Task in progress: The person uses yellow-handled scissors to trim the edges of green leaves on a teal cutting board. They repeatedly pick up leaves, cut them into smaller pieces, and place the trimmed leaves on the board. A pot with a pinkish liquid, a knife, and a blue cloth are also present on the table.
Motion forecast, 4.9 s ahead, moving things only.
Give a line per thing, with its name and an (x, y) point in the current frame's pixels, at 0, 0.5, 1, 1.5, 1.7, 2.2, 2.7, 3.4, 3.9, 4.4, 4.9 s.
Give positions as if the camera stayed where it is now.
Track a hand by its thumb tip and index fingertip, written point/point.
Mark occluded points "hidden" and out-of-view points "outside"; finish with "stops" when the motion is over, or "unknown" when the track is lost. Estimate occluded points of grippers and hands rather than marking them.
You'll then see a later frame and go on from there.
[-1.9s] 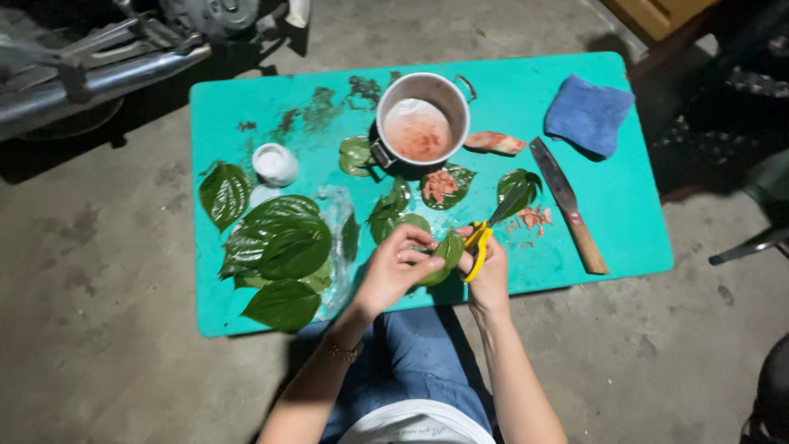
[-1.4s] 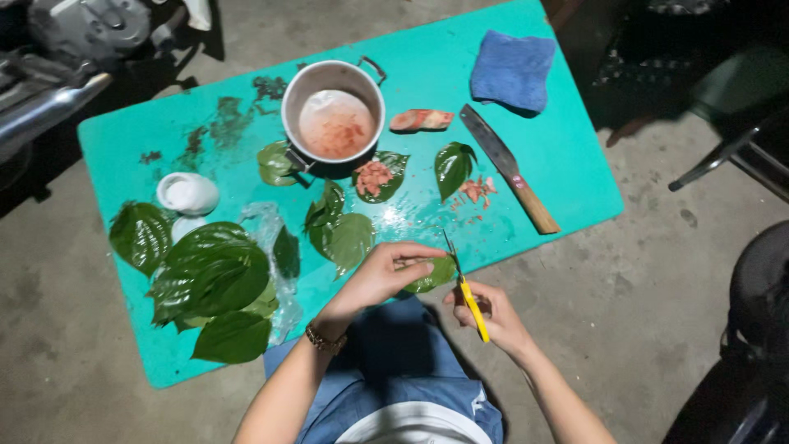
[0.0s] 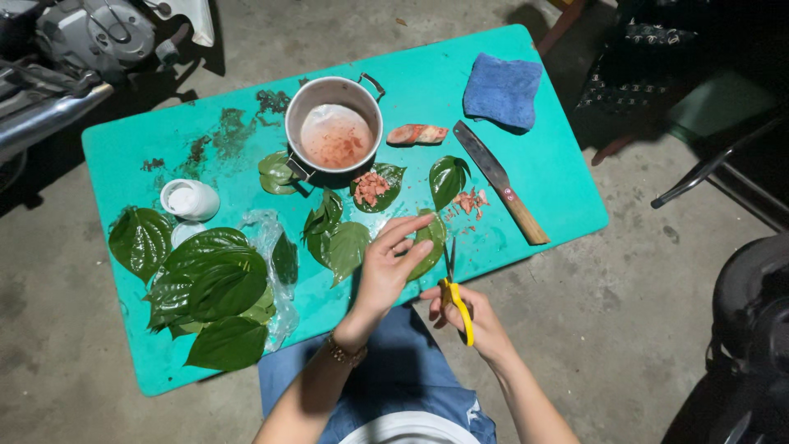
left hand: (428, 248)/(429, 221) (427, 250)/(422, 232) (426, 251)/(421, 229) (424, 256)/(425, 230) (422, 258)/(427, 233) (420, 248)/(414, 211) (421, 255)/(402, 210) (425, 252)/(406, 208) (428, 251)/(413, 206) (432, 256)/(418, 210) (434, 261)/(424, 211)
right hand: (444, 308)/(426, 297) (436, 309)/(423, 304) (437, 310)/(427, 317) (442, 317)/(435, 329) (442, 320)/(438, 332) (446, 327)/(427, 326) (429, 317)/(422, 318) (431, 315)/(428, 327) (448, 325)/(428, 328) (445, 322)/(429, 326) (445, 323)/(440, 329)

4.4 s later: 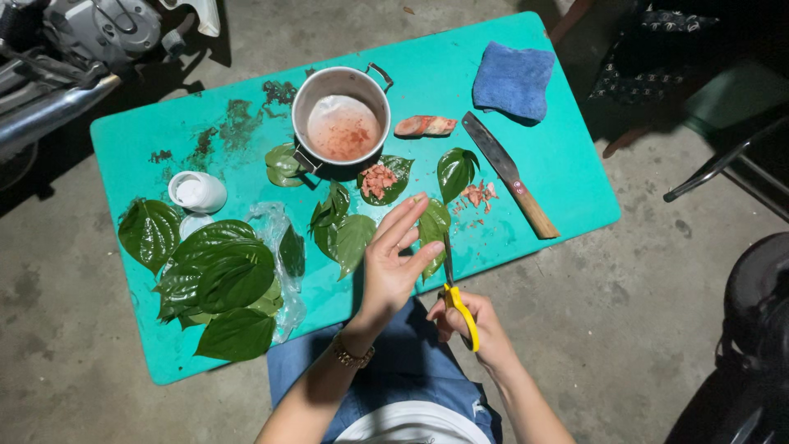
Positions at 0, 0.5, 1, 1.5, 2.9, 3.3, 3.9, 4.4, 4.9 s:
yellow-handled scissors: (452, 291) (455, 294) (455, 294) (458, 294) (451, 288) (502, 256) (508, 234) (495, 236) (491, 235)
glossy green betel leaf: (433, 232) (437, 235) (440, 238) (439, 239) (420, 215) (428, 229) (454, 228) (447, 232) (436, 238)
left hand: (440, 247)/(426, 201) (442, 253)/(432, 202) (443, 257)/(438, 205) (436, 256)/(439, 207) (427, 240)/(394, 186) (433, 255)/(412, 191) (430, 244)/(435, 232) stops
right hand: (451, 314)/(435, 318) (451, 315)/(446, 321) (458, 319)/(442, 330) (453, 316)/(450, 324) (437, 306)/(434, 317) (462, 271)/(467, 252) (469, 253)/(475, 244) (456, 257)/(459, 242) (458, 263)/(459, 241)

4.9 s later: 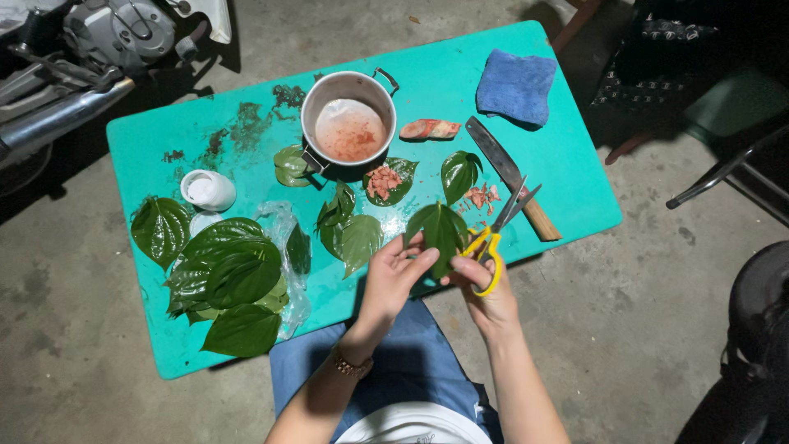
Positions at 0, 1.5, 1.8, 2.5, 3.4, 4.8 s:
yellow-handled scissors: (492, 234) (464, 228) (456, 228) (448, 225) (459, 266) (465, 296)
glossy green betel leaf: (438, 236) (415, 271) (413, 271) (406, 261) (339, 214) (339, 214)
glossy green betel leaf: (240, 279) (240, 279) (240, 279) (240, 279) (240, 279) (429, 279)
left hand: (434, 253)/(434, 232) (418, 272)/(428, 255) (416, 269)/(427, 249) (408, 260)/(417, 242) (294, 252)/(287, 241) (429, 265)/(440, 254)
right hand: (460, 262)/(460, 240) (448, 263)/(436, 246) (442, 262)/(427, 240) (432, 257)/(422, 237) (452, 272)/(433, 275) (464, 317)/(444, 314)

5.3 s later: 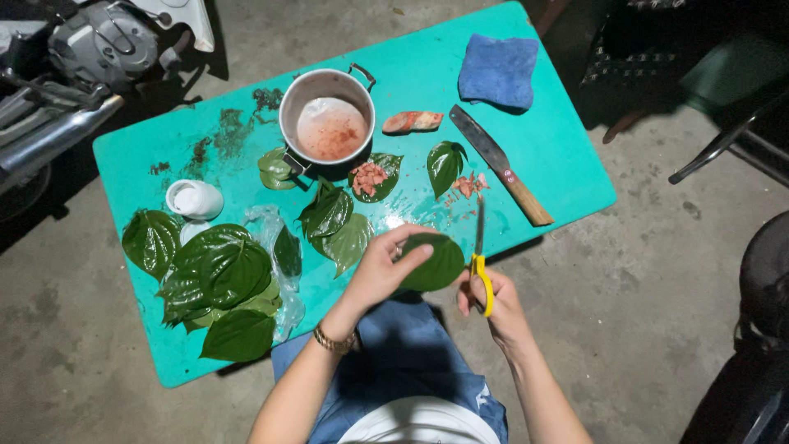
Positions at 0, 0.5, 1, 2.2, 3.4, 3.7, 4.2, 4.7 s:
yellow-handled scissors: (478, 261) (479, 226) (491, 218) (434, 302) (438, 302) (440, 306) (443, 308) (436, 320)
glossy green betel leaf: (430, 261) (440, 258) (447, 263) (398, 261) (397, 258) (397, 263) (394, 271) (389, 260)
left hand: (429, 251)/(438, 237) (419, 265)/(429, 245) (417, 289)/(414, 271) (391, 270)/(388, 243) (389, 262)/(386, 236) (391, 267)/(391, 239) (391, 272)/(397, 246) (383, 265)/(381, 234)
right hand: (472, 278)/(456, 282) (451, 249)/(450, 239) (462, 247)/(464, 238) (430, 325)/(416, 321) (436, 323)/(432, 331) (441, 328)/(434, 336) (443, 330)/(436, 340) (442, 346)/(425, 345)

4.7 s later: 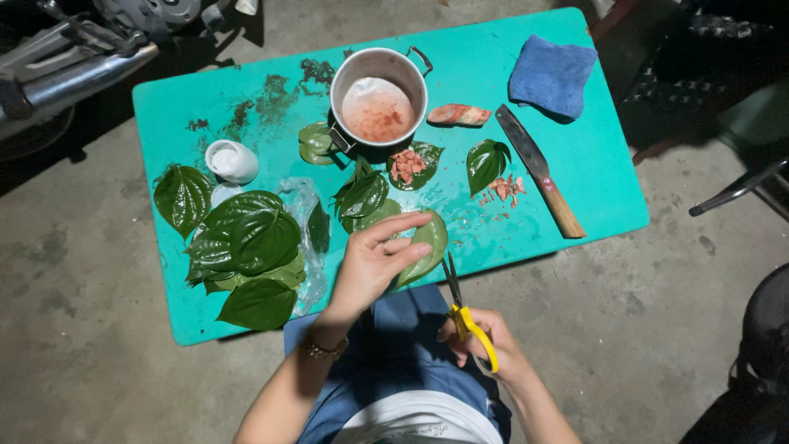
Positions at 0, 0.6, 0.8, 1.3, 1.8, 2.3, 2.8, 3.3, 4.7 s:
yellow-handled scissors: (462, 313) (458, 301) (459, 301) (463, 294) (472, 295) (475, 295) (476, 295) (470, 298) (459, 284)
glossy green betel leaf: (423, 247) (434, 242) (435, 242) (440, 235) (448, 237) (449, 239) (447, 235) (445, 228) (437, 224)
left hand: (423, 250)/(426, 218) (434, 249)/(421, 215) (435, 249)/(423, 215) (438, 242)/(427, 207) (448, 243)/(441, 206) (450, 246)/(446, 211) (448, 241)/(446, 206) (449, 241)/(441, 200) (443, 237)/(421, 202)
right hand: (468, 340)/(445, 336) (453, 327)/(438, 323) (465, 327)/(437, 324) (460, 314)/(445, 323) (482, 321)/(453, 322) (485, 322)/(454, 323) (485, 318)/(458, 322) (468, 317)/(451, 320) (468, 303)/(436, 306)

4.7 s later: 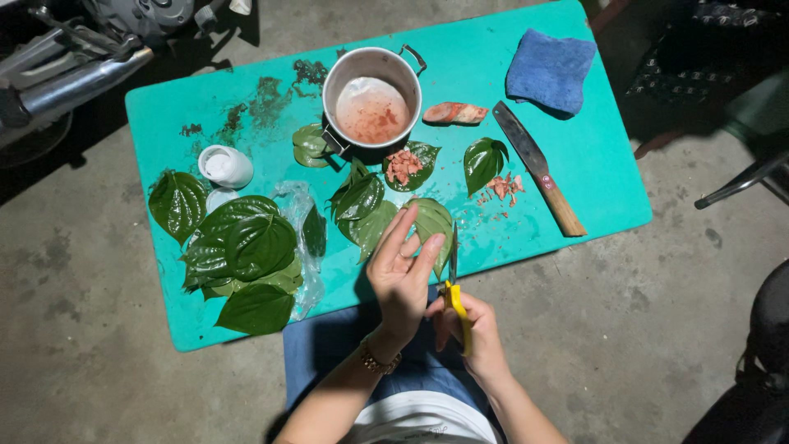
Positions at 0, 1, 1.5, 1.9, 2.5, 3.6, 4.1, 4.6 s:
yellow-handled scissors: (454, 290) (449, 295) (452, 296) (457, 295) (462, 295) (457, 305) (456, 295) (477, 238)
glossy green betel leaf: (430, 231) (423, 224) (428, 224) (437, 229) (446, 238) (420, 211) (400, 217) (425, 237)
left hand: (436, 244)/(413, 208) (430, 237)/(405, 203) (432, 239)/(409, 199) (439, 243)/(424, 201) (445, 252)/(438, 207) (421, 234)/(404, 185) (400, 243)/(386, 190) (413, 258)/(404, 211)
right hand: (463, 309)/(432, 312) (440, 317)/(428, 316) (448, 321)/(439, 319) (460, 321)/(439, 326) (462, 319)/(444, 324) (451, 328)/(439, 330) (454, 312)/(433, 319) (436, 259)/(450, 242)

